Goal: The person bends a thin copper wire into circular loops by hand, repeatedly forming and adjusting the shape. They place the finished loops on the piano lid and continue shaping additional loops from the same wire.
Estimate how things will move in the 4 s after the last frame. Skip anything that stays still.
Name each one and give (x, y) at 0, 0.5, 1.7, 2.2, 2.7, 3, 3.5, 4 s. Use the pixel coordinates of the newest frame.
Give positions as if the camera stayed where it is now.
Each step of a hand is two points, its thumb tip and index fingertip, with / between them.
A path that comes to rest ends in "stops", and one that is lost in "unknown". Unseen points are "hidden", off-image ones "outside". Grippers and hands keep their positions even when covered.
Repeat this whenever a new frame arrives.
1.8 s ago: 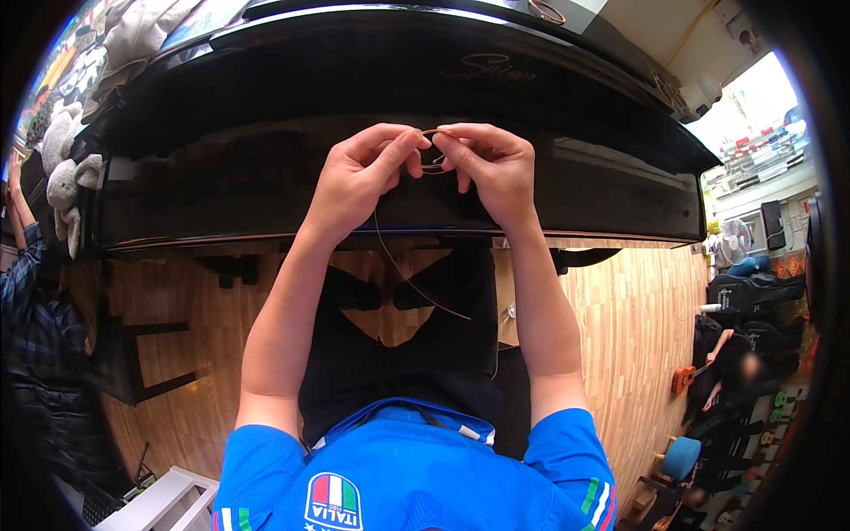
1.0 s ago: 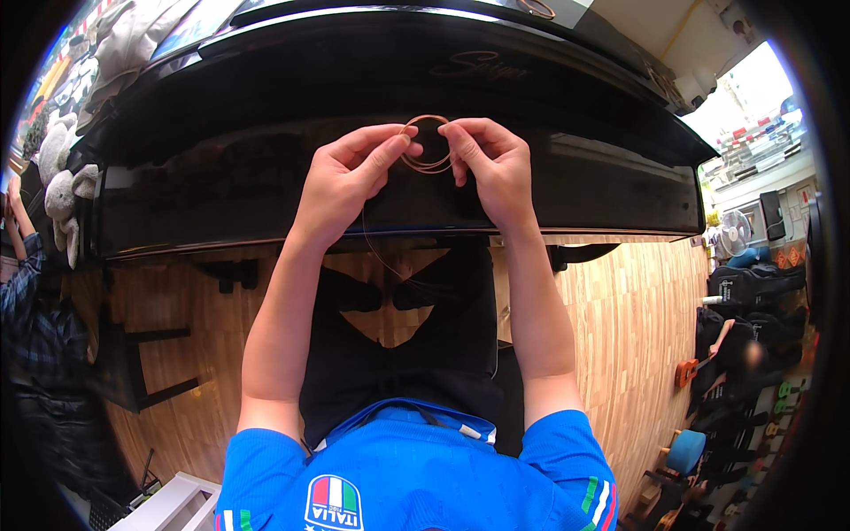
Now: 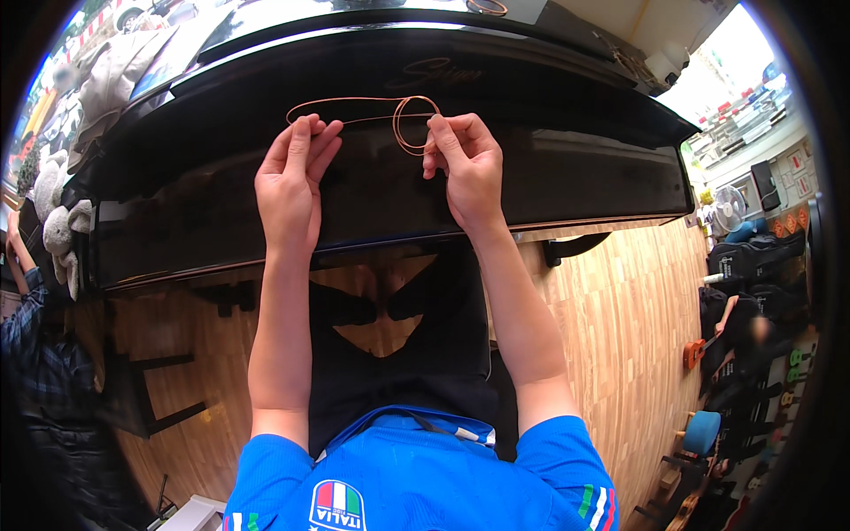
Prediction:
thin copper wire coil: (412, 123) (415, 117) (410, 144) (405, 137) (337, 128) (341, 126) (355, 145) (357, 155)
left hand: (297, 127)/(315, 116) (304, 136)/(324, 125) (426, 160)/(401, 133) (428, 291)/(420, 243) (301, 130)/(324, 119) (307, 130)/(328, 123) (319, 134)/(340, 124) (324, 138)/(343, 130)
right hand: (440, 120)/(436, 132) (448, 117)/(443, 128) (420, 127)/(423, 139) (424, 125)/(424, 138) (416, 129)/(405, 115) (479, 113)/(447, 92) (475, 119)/(453, 110) (403, 152)/(388, 135)

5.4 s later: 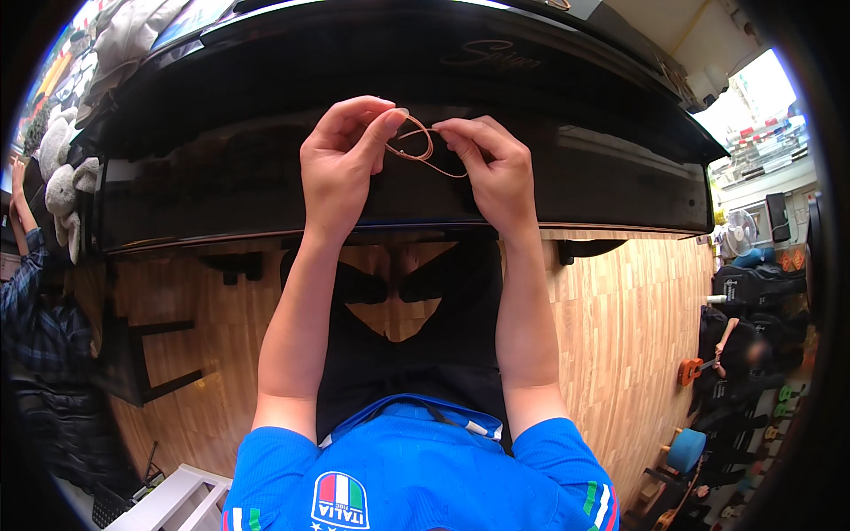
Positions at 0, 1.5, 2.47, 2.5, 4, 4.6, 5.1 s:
thin copper wire coil: (408, 138) (460, 147) (456, 145) (457, 145) (465, 134) (454, 128) (447, 137)
left hand: (393, 114)/(398, 104) (381, 105)/(388, 94) (445, 162)/(449, 122) (448, 167)/(451, 122) (451, 167)/(445, 135) (429, 137)/(427, 120) (426, 141)/(423, 114)
right hand: (451, 134)/(442, 122) (470, 126)/(459, 119) (465, 129)/(457, 115) (466, 128)/(457, 114) (482, 121)/(473, 106) (484, 120)/(469, 115) (472, 129)/(461, 120)

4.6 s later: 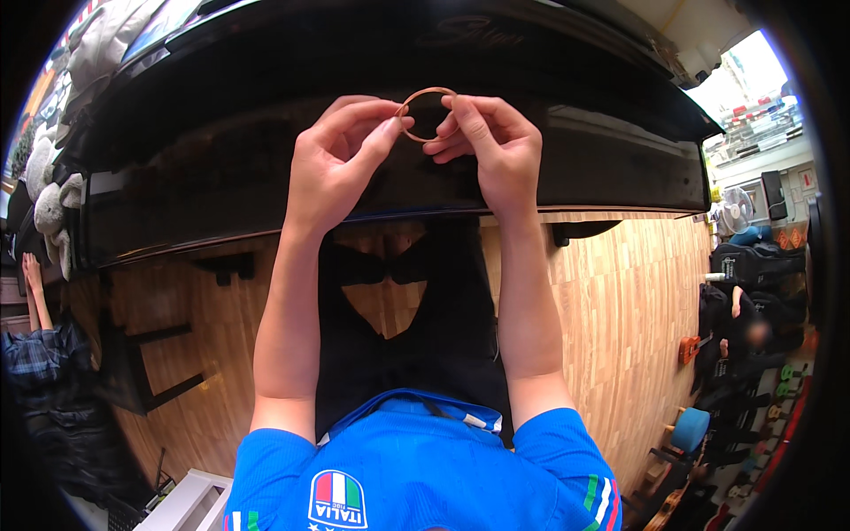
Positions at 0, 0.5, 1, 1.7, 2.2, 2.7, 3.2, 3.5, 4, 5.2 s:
thin copper wire coil: (429, 114) (422, 124) (419, 112) (365, 2) outside stops
left hand: (402, 126)/(400, 107) (400, 130)/(396, 102) (392, 118)/(390, 103) outside outside (383, 87)/(371, 88) (376, 102)/(362, 102) (397, 117)/(361, 105) (412, 101)/(375, 97) (411, 92)/(369, 98)
right hand: (461, 104)/(445, 99) (448, 114)/(437, 105) (449, 112)/(438, 104) (472, 96)/(458, 87) (464, 98)/(453, 90) (392, 101)/(402, 94) (392, 125)/(411, 106) (392, 127)/(412, 109) (393, 109)/(410, 101) (396, 101)/(417, 99)

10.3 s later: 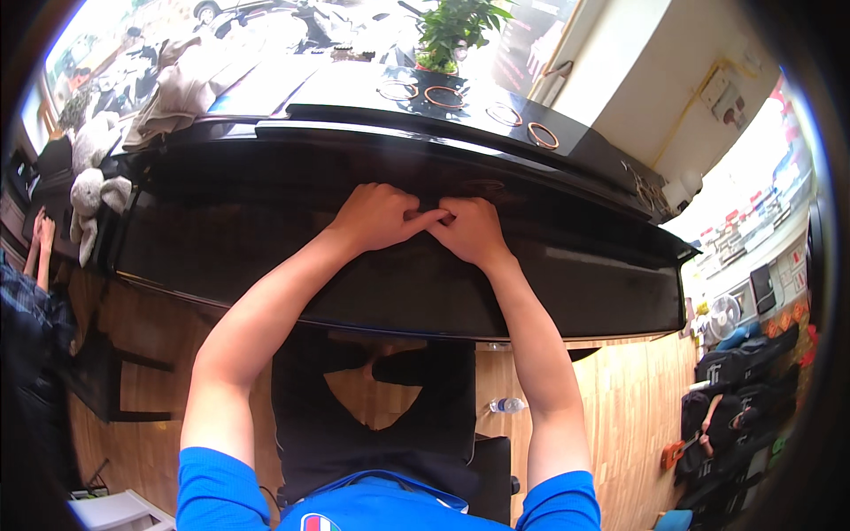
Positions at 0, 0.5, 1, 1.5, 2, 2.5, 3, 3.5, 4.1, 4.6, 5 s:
left hand: (438, 218)/(400, 224) (438, 218)/(400, 223) (439, 219)/(403, 223) (435, 219)/(400, 224) (433, 217)/(400, 220) (438, 218)/(403, 224) (435, 211)/(405, 222) (435, 214)/(402, 221) (437, 221)/(414, 222) (431, 216)/(417, 217) (425, 214)/(402, 216)

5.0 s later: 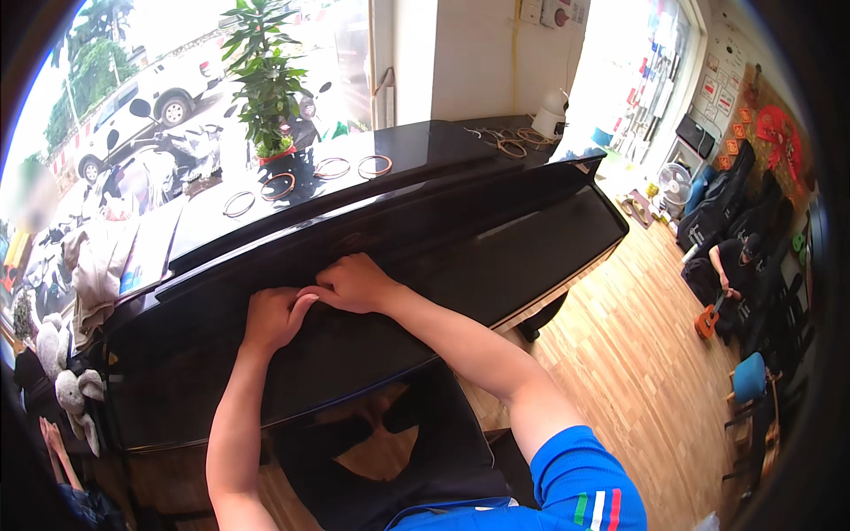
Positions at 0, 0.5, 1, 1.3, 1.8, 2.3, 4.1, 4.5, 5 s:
left hand: (314, 293)/(303, 301) (310, 293)/(299, 300) (316, 295)/(305, 300) (313, 295)/(303, 300) (307, 288)/(297, 308) (313, 293)/(303, 306) (313, 290)/(302, 306) (301, 282)/(300, 307) (294, 286)/(290, 312)

